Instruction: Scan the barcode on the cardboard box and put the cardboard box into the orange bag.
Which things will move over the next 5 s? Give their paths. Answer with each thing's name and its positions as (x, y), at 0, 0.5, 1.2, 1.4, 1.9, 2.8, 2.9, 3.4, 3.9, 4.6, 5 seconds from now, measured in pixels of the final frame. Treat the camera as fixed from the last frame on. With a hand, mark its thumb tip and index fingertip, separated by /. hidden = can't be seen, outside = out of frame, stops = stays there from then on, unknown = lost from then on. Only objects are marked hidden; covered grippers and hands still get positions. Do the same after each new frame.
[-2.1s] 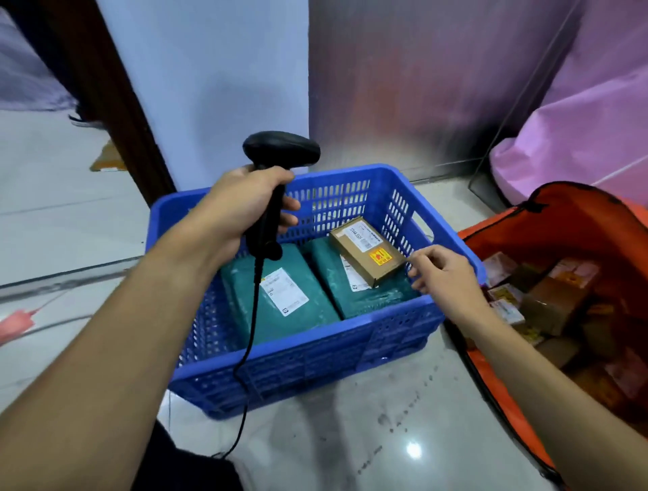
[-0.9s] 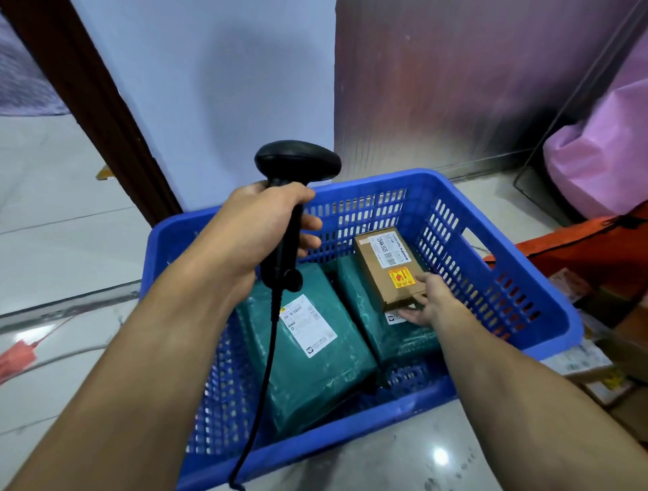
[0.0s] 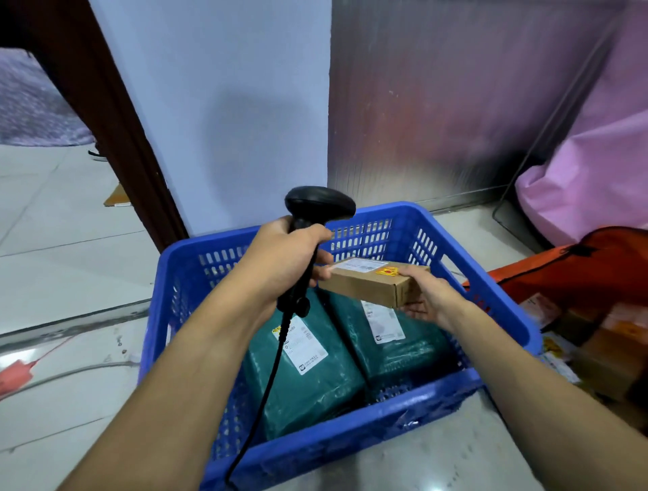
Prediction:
black barcode scanner: (309, 235) (365, 255) (485, 412) (486, 415) (476, 405) (596, 475) (598, 479) (566, 455) (586, 476) (596, 489) (574, 477)
flat cardboard box with barcode label and yellow sticker: (370, 280) (475, 282) (607, 359) (617, 391) (622, 368) outside outside outside (646, 357) (646, 352) (613, 401)
left hand: (326, 230)/(326, 233) (387, 268)/(383, 271) (577, 416)/(515, 414) (619, 427)/(513, 393) (570, 386)/(529, 357) outside/(631, 480) outside (620, 469)/outside outside outside outside
right hand: (398, 268)/(397, 284) (538, 327)/(521, 323) outside/(621, 456) outside outside outside outside outside outside outside outside

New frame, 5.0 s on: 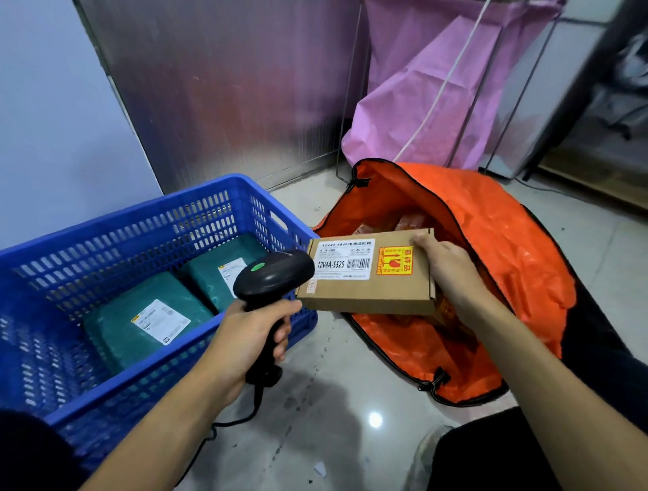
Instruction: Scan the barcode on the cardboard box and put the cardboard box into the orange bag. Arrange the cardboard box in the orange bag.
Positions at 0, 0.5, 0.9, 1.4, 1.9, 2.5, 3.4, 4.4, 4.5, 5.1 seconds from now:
black barcode scanner: (268, 302) (332, 304) (357, 291) (367, 239) (372, 227) (284, 197) (148, 248) (153, 304) (152, 309) (145, 303)
flat cardboard box with barcode label and yellow sticker: (370, 271) (375, 290) (404, 294) (402, 243) (398, 216) stops
left hand: (300, 303)/(286, 322) (360, 299)/(357, 309) (383, 294)/(375, 299) (388, 236)/(376, 246) (386, 227)/(379, 233) (308, 195)/(297, 213) (173, 230)/(161, 246) (155, 312)/(160, 317) (155, 323)/(160, 326) (140, 294)/(149, 306)
right hand: (415, 231)/(409, 252) (422, 295)/(412, 304) (426, 310)/(412, 327) (419, 249)/(409, 261) (393, 231)/(388, 241) (331, 207)/(326, 217) (253, 294)/(252, 306) (156, 308)/(152, 311) (154, 315)/(151, 321) (168, 293)/(167, 293)

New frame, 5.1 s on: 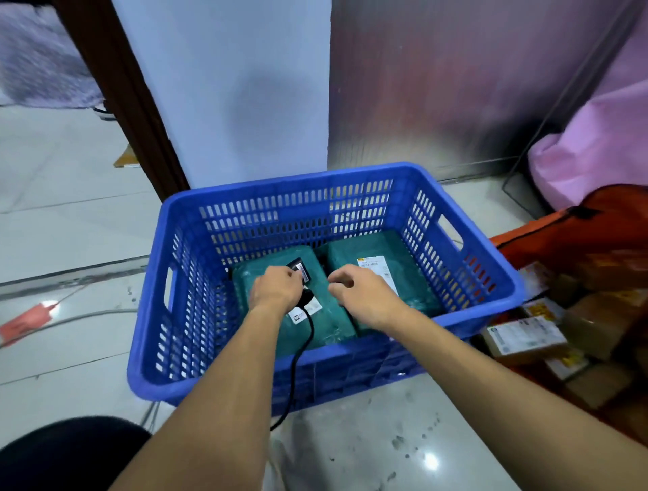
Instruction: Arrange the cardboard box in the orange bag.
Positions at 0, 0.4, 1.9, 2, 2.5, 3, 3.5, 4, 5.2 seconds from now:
large orange zip bag: (582, 294) (582, 294) (645, 326) (629, 325) (620, 319) outside outside outside outside
taped brown cardboard box: (470, 289) (470, 289) (470, 289) (470, 289) (463, 286) (527, 286) outside outside outside
small cardboard box with white label: (524, 339) (524, 339) (524, 339) (524, 339) (524, 339) (524, 339) (524, 339) (525, 337) outside
left hand: (298, 271)/(301, 286) (459, 235)/(456, 256) (508, 260)/(497, 263) (509, 263)/(501, 267) (501, 263)/(494, 265) (517, 263)/(509, 266) (543, 269)/(520, 260) (550, 258)/(523, 254) outside
right hand: (331, 283)/(327, 282) (483, 258)/(476, 268) (475, 309)/(477, 315) (459, 305)/(462, 311) (442, 288)/(456, 308) (512, 291)/(510, 309) outside (519, 334)/(514, 344) outside

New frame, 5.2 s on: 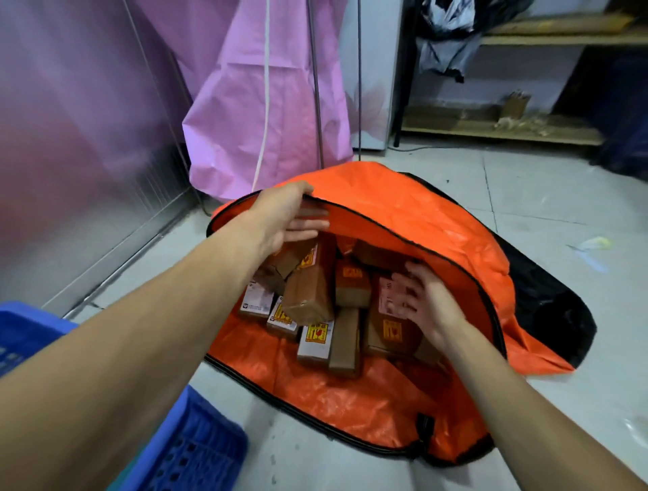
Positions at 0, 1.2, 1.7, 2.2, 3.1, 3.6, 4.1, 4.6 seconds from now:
flat cardboard box with barcode label and yellow sticker: (287, 257) (287, 257) (287, 257) (287, 257) (261, 339) (368, 249) (371, 269) (371, 269)
large orange zip bag: (380, 304) (402, 315) (392, 317) (382, 318) (352, 310) (371, 319) (373, 311) (407, 287)
narrow brown cardboard box: (345, 341) (345, 341) (345, 341) (390, 353) (384, 357) (378, 360) stops
left hand: (313, 190)/(320, 199) (376, 116)/(387, 141) unknown
right hand: (409, 267)/(401, 267) (370, 329)/(388, 331) unknown

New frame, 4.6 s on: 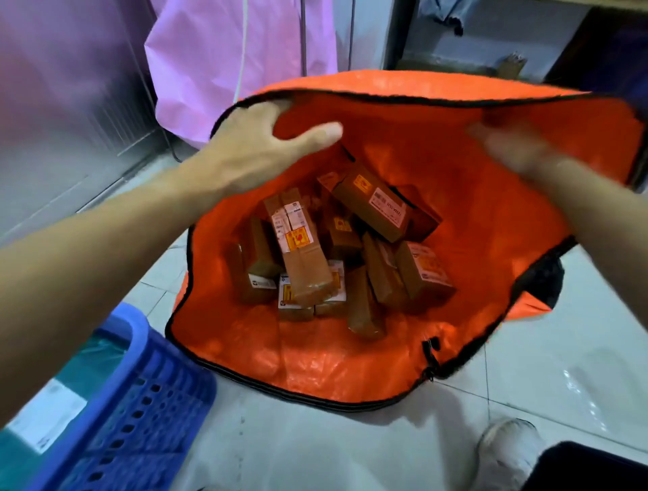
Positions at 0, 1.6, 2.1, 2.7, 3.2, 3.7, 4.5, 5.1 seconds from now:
large orange zip bag: (385, 243) (327, 257) hidden hidden (328, 251) (333, 254) (327, 248) (327, 259)
long taped cardboard box: (300, 246) (300, 246) hidden hidden (276, 232) (276, 232) (276, 232) hidden
flat cardboard box with barcode label and yellow sticker: (385, 271) (385, 271) (385, 271) (385, 271) (388, 277) (390, 280) (349, 226) (307, 206)
left hand: (339, 123)/(324, 116) (342, 72)/(289, 101) unknown
right hand: (440, 154)/(453, 148) (308, 212)/(318, 214) unknown

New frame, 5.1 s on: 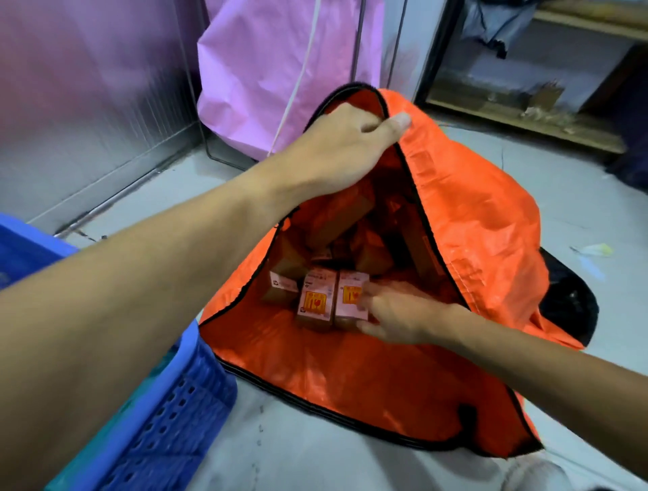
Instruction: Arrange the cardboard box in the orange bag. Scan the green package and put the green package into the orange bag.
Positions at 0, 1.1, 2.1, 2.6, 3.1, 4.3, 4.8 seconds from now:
large orange zip bag: (390, 278) (404, 269) (218, 403) stops
left hand: (403, 115)/(355, 139) (291, 67)/(270, 120) unknown
right hand: (353, 322)/(354, 304) (419, 201)/(412, 214) (209, 354)/(222, 361) outside outside outside outside

